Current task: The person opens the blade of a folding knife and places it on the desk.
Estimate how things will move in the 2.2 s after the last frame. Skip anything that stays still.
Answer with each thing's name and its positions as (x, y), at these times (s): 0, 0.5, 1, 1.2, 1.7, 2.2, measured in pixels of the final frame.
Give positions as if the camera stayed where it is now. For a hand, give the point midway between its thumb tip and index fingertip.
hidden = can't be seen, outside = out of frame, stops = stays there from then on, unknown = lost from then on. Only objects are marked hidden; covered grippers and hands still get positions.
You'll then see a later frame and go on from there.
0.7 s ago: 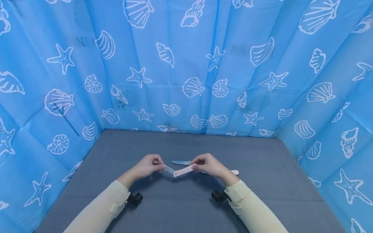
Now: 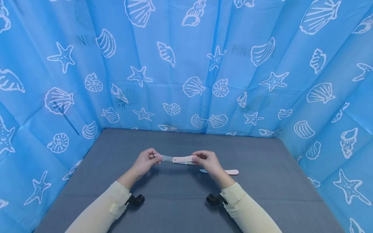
pink folding knife: (177, 159) (175, 157) (172, 165) (171, 168) (169, 170) (169, 170)
left hand: (165, 157) (163, 155) (159, 164) (158, 167) (156, 168) (155, 168)
right hand: (196, 157) (194, 156) (191, 164) (189, 167) stops

